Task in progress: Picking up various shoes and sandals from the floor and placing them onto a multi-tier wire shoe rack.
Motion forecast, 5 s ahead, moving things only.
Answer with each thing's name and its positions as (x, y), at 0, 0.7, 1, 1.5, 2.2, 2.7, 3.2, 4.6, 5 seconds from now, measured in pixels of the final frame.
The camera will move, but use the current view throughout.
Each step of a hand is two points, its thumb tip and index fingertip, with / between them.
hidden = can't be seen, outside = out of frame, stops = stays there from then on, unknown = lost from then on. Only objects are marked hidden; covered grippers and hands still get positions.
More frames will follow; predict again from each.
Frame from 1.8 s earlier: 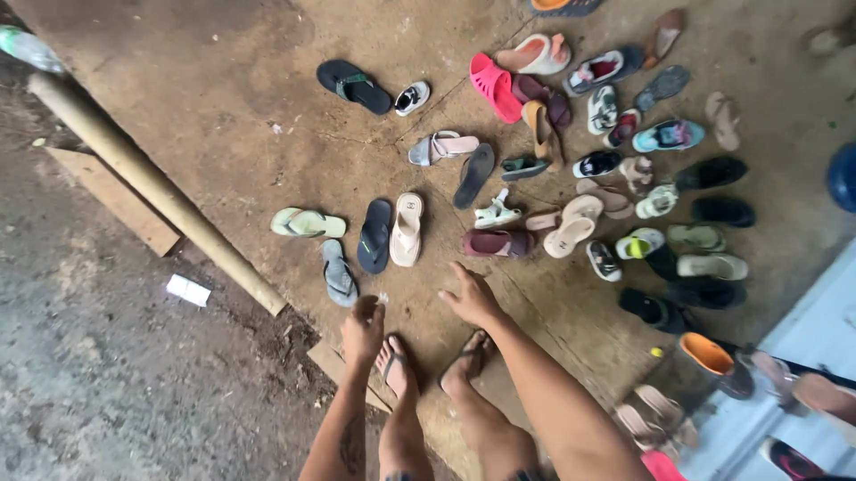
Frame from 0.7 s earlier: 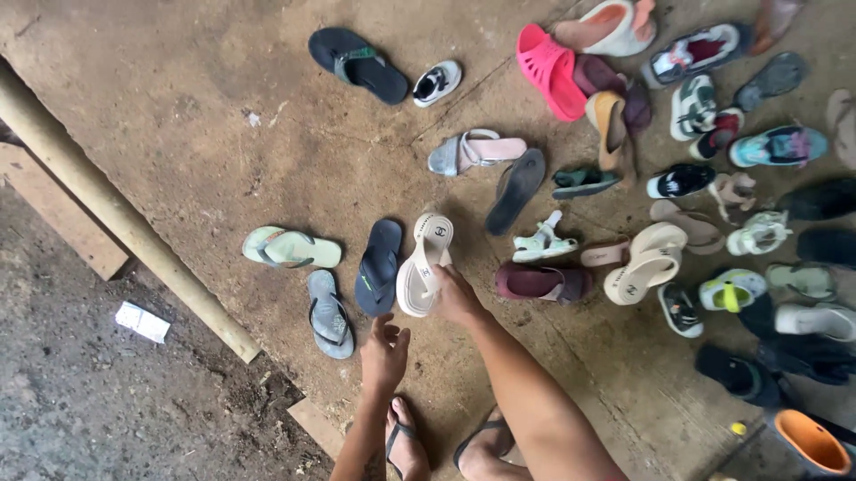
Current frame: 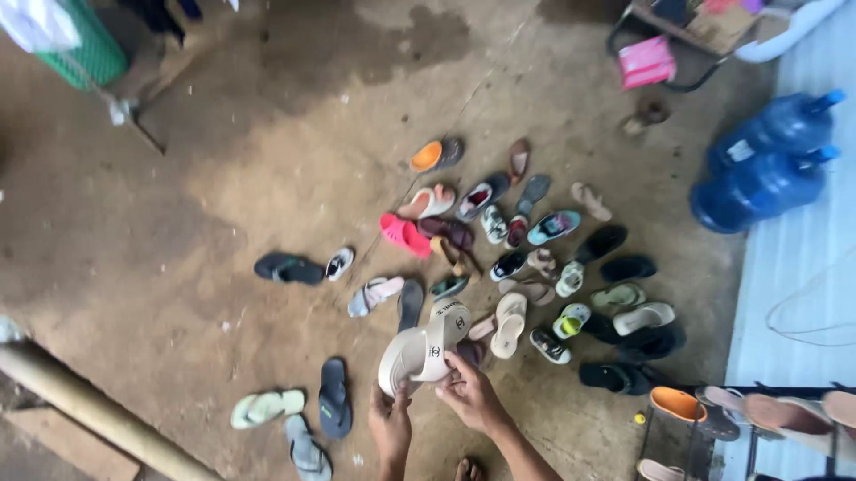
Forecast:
cream platform sandal with logo: (423, 350) (501, 318) (560, 325) (607, 338) outside outside outside outside outside
left hand: (403, 382)/(397, 374) (451, 331)/(457, 319) (507, 305)/(519, 301) (559, 280)/(560, 287) (692, 387)/(687, 397) outside outside outside outside
right hand: (438, 390)/(443, 354) (589, 362)/(631, 316) (630, 381)/(692, 347) (660, 412)/(746, 407) outside outside outside outside outside

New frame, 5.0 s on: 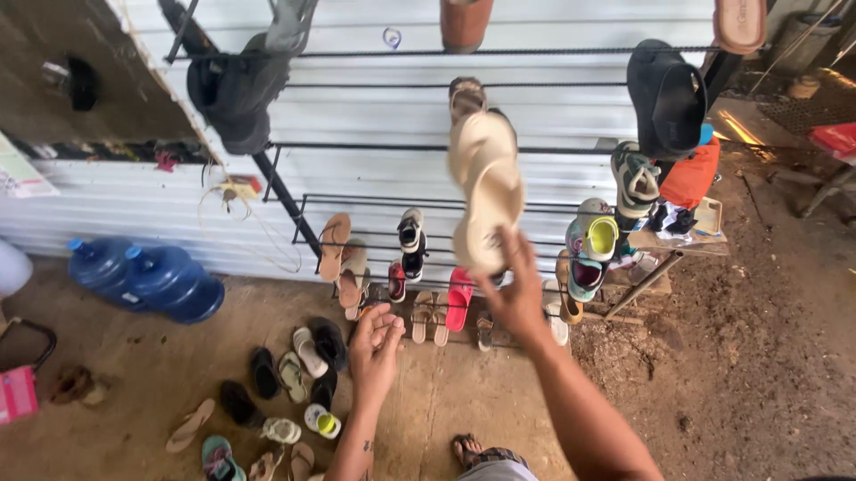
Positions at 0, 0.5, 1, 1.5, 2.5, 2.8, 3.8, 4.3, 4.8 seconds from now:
cream platform sandal with logo: (486, 191) (538, 120) (530, 128) (441, 189) (407, 126) (410, 130) (435, 137) (434, 133) (441, 129)
small brown child's sandal: (467, 98) (467, 98) (467, 98) (467, 98) (467, 98) (469, 102) (505, 111) stops
left hand: (398, 323)/(390, 308) (422, 268)/(419, 259) (431, 237)/(427, 233) (423, 235)/(421, 230) (410, 184)/(395, 174) (416, 161)/(380, 134) (462, 146)/(429, 107) (463, 145)/(427, 107) (461, 158)/(423, 109)
right hand: (469, 276)/(503, 225) (520, 171)/(554, 123) (514, 177)/(545, 129) (452, 233)/(462, 188) (405, 163)/(426, 123) (456, 142)/(483, 108) (496, 146)/(517, 127) (491, 146)/(513, 126) (493, 148)/(518, 104)

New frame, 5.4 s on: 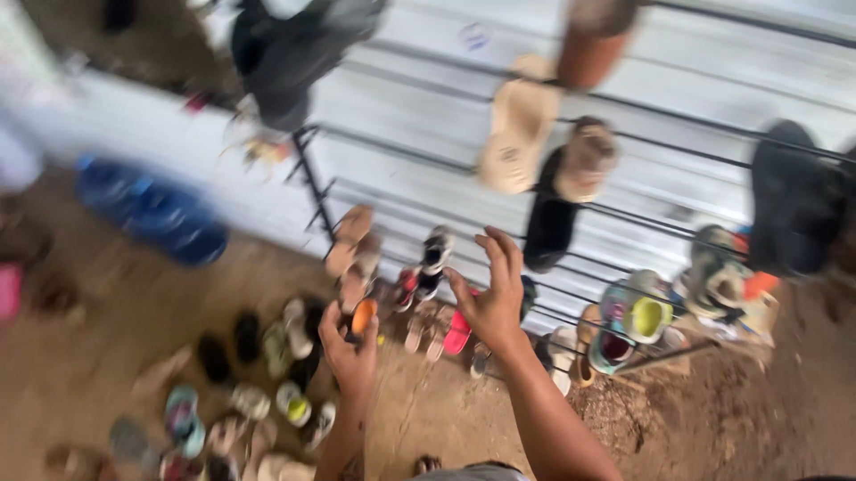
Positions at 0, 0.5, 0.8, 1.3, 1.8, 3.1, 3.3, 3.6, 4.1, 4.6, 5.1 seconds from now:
dark navy flip-flop: hidden outside outside outside outside outside outside outside outside outside (441, 469)
left hand: (375, 320)/(332, 306) outside outside outside outside outside outside outside outside outside (419, 457)/(418, 457)
right hand: (452, 268)/(486, 235) (318, 387)/(310, 344) (266, 463)/(242, 424) outside outside outside outside outside outside outside outside/(468, 455)

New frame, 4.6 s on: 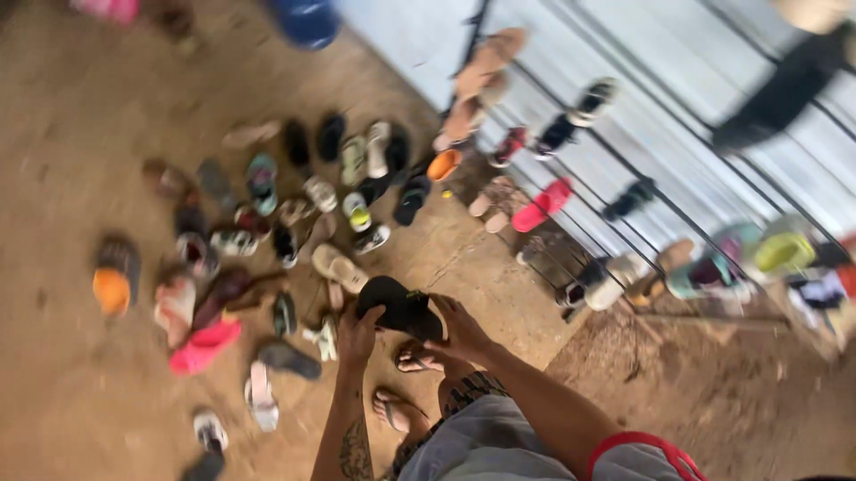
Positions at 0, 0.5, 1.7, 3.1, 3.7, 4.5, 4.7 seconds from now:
dark navy flip-flop: (400, 309) (480, 273) (723, 171) (723, 173) (701, 168) hidden hidden
left hand: (381, 306)/(376, 298) (466, 258)/(462, 261) (504, 233)/(499, 234) (501, 234)/(497, 231) (435, 258)/(429, 254) (338, 467)/(341, 464) outside
right hand: (427, 342)/(433, 290) (472, 322)/(500, 279) (662, 189)/(695, 214) (665, 185)/(724, 194) (503, 226)/(528, 196) (390, 382)/(360, 349) (386, 410)/(344, 392)

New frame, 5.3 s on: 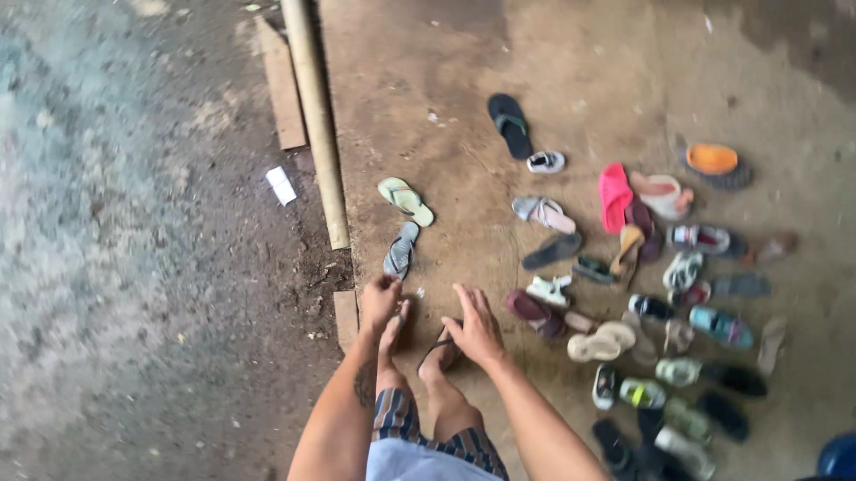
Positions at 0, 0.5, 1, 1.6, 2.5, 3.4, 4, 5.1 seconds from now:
grey flip-flop: (400, 251) (400, 251) (400, 251) (416, 264) (342, 267) (508, 250) (620, 284) outside
left hand: (398, 282)/(399, 282) (339, 271)/(340, 273) (359, 256)/(347, 247) (375, 251)/(362, 246) (288, 307)/(280, 293) (464, 236)/(465, 211) (652, 230)/(659, 219) outside
right hand: (446, 319)/(458, 282) (382, 297)/(385, 264) (379, 273)/(382, 241) (405, 284)/(391, 269) (313, 289)/(311, 267) (531, 300)/(553, 249) (638, 344)/(694, 333) outside

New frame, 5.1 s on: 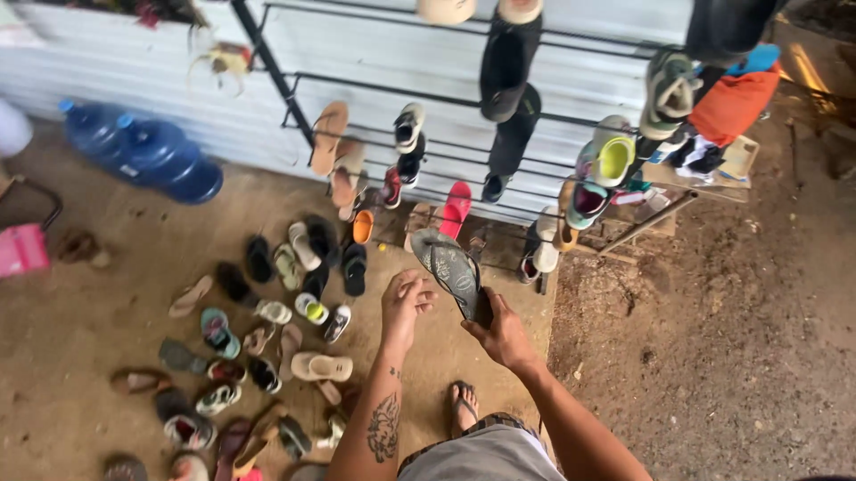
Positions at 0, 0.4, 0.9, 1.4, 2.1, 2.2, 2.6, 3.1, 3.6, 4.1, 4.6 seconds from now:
grey flip-flop: (451, 273) (456, 224) (381, 167) (354, 56) (354, 50) (350, 46) (350, 46) hidden hidden hidden hidden
left hand: (416, 282)/(415, 273) (452, 262)/(451, 259) (391, 212)/(383, 199) (360, 98)/(354, 85) (357, 90)/(355, 79) (355, 91)/(345, 75) (344, 199)/(323, 175) (294, 352)/(288, 347) outside outside outside
right hand: (465, 325)/(485, 287) (458, 283)/(489, 252) (398, 242)/(429, 208) (402, 228)/(426, 207) (408, 243)/(424, 230) (411, 246)/(427, 234) (416, 264)/(429, 255) (397, 340)/(401, 325) (366, 398)/(361, 381) (342, 452)/(332, 432) (355, 457)/(350, 430)

